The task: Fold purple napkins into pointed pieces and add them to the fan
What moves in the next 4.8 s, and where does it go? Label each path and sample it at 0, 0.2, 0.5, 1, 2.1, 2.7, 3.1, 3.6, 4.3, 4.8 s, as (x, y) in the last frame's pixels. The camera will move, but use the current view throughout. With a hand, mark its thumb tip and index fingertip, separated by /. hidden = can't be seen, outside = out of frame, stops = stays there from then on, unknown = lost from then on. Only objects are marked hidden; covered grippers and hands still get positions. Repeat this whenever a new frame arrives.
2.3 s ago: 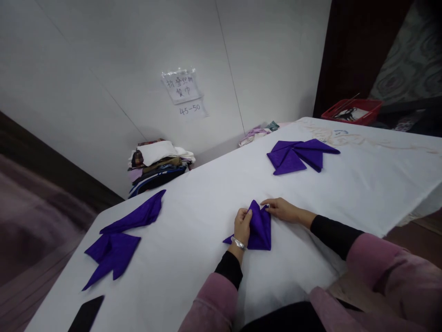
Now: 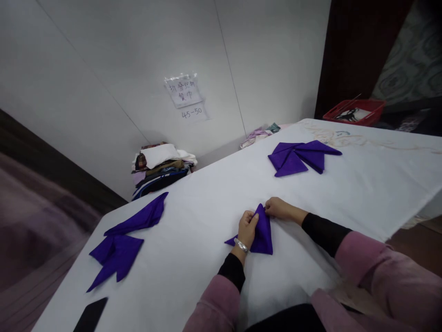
left hand: (258, 214)/(255, 219) (259, 214)/(255, 220) (260, 214)/(256, 219) (260, 216)/(258, 219) (263, 222)/(265, 217) (271, 230)/(270, 218) (272, 231)/(271, 218) (272, 232)/(271, 214) (236, 255)/(223, 240) (263, 258)/(251, 235)
right hand: (266, 213)/(268, 216) (263, 207)/(268, 216) (265, 200)/(268, 217) (258, 208)/(267, 217) (265, 210)/(263, 212) (267, 207)/(266, 209) (269, 204)/(271, 210) (259, 225)/(254, 211) (261, 232)/(255, 213) (261, 231)/(256, 213)

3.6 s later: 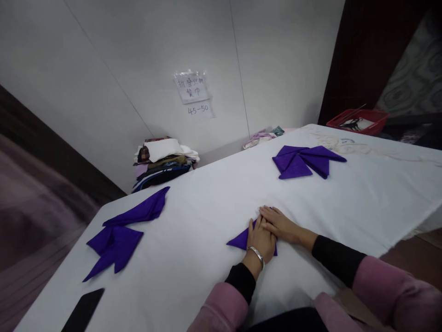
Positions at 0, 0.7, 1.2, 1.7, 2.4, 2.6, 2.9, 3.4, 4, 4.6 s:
left hand: (275, 233)/(275, 215) (238, 254)/(226, 238) (265, 258)/(254, 235) (260, 254)/(260, 235) (260, 255)/(264, 238) (251, 259)/(261, 242) (258, 260)/(261, 242) (260, 252)/(259, 239) (263, 227)/(261, 228) (257, 224)/(258, 227)
right hand: (263, 225)/(258, 211) (264, 232)/(258, 213) (263, 231)/(259, 214) (260, 233)/(257, 216) (277, 229)/(262, 221) (277, 234)/(264, 227) (273, 240)/(262, 226) (281, 217)/(275, 212) (279, 219)/(274, 216) (278, 220)/(274, 216)

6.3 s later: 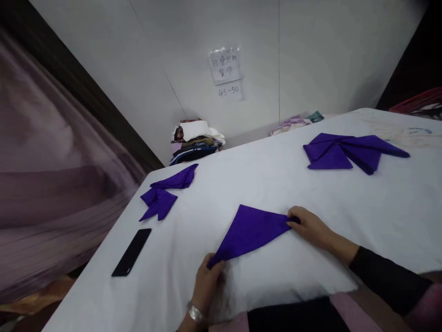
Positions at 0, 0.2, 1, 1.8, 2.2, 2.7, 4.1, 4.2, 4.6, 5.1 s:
left hand: (221, 260)/(219, 260) (203, 244)/(199, 236) (280, 223)/(279, 221) (272, 216)/(276, 215) (276, 215)/(277, 214) (281, 219)/(281, 216) (286, 234)/(291, 224) stops
right hand: (289, 222)/(290, 222) (291, 226)/(291, 225) (298, 225)/(295, 224) (292, 218)/(298, 223) (293, 217)/(300, 223) (294, 216)/(301, 223) (308, 211)/(305, 199) (307, 212)/(304, 201) (300, 213)/(295, 203) (294, 222)/(286, 213)

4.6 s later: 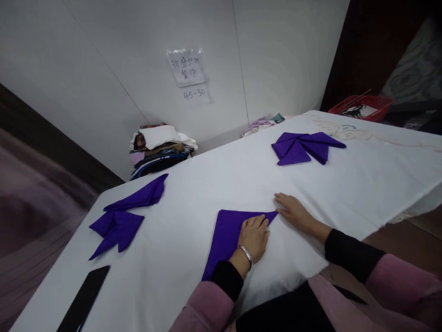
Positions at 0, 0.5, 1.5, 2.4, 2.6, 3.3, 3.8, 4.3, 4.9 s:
left hand: (269, 232)/(271, 221) (270, 233)/(272, 222) (270, 230)/(270, 220) (256, 216)/(257, 211) (255, 215)/(258, 212) (254, 216)/(256, 209) (252, 217)/(254, 207) (222, 224)/(222, 216) (217, 272)/(232, 255)
right hand: (277, 209)/(272, 200) (274, 219)/(265, 212) (283, 211)/(277, 209) (274, 210)/(276, 214) (271, 213)/(267, 210) (276, 236)/(265, 213) (263, 247)/(253, 220) (265, 240)/(253, 218) (268, 231)/(254, 213)

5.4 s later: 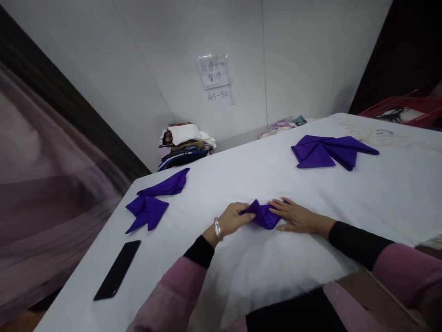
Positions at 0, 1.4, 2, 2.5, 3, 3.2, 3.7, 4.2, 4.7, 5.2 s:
purple cloth napkin: (264, 216) (268, 216) (268, 217) (267, 218) (265, 216) (265, 217) (266, 218) (273, 224) (274, 226) (277, 227)
left hand: (255, 216)/(256, 217) (277, 207)/(275, 207) (278, 209)/(275, 207) (277, 209)/(276, 206) (247, 210)/(247, 205) (239, 208)/(241, 202) (244, 217)/(243, 205) (248, 229)/(249, 220) (252, 234)/(247, 227) (251, 235)/(252, 237)
right hand: (281, 230)/(268, 210) (293, 227)/(283, 209) (296, 223)/(286, 209) (279, 229)/(278, 206) (281, 230)/(278, 207) (282, 230)/(277, 209) (284, 227)/(278, 210) (291, 226)/(279, 211) (298, 223)/(281, 213) (298, 222)/(282, 212)

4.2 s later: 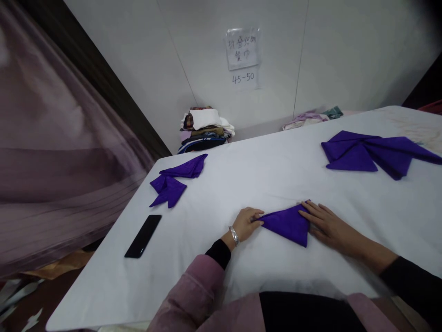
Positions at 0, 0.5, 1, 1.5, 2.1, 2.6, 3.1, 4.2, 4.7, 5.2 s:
left hand: (263, 223)/(265, 214) (266, 229)/(261, 221) (265, 230)/(265, 232) (273, 227)/(268, 229) (274, 223)/(273, 217) (283, 226)/(287, 216) (296, 231)/(297, 215) unknown
right hand: (310, 229)/(298, 212) (318, 227)/(301, 213) (319, 227)/(302, 212) (318, 226)/(301, 212) (318, 224)/(300, 211) (313, 222)/(298, 206) (312, 222)/(295, 208) (304, 204)/(297, 201) (304, 206)/(304, 205) (302, 197)/(292, 187)

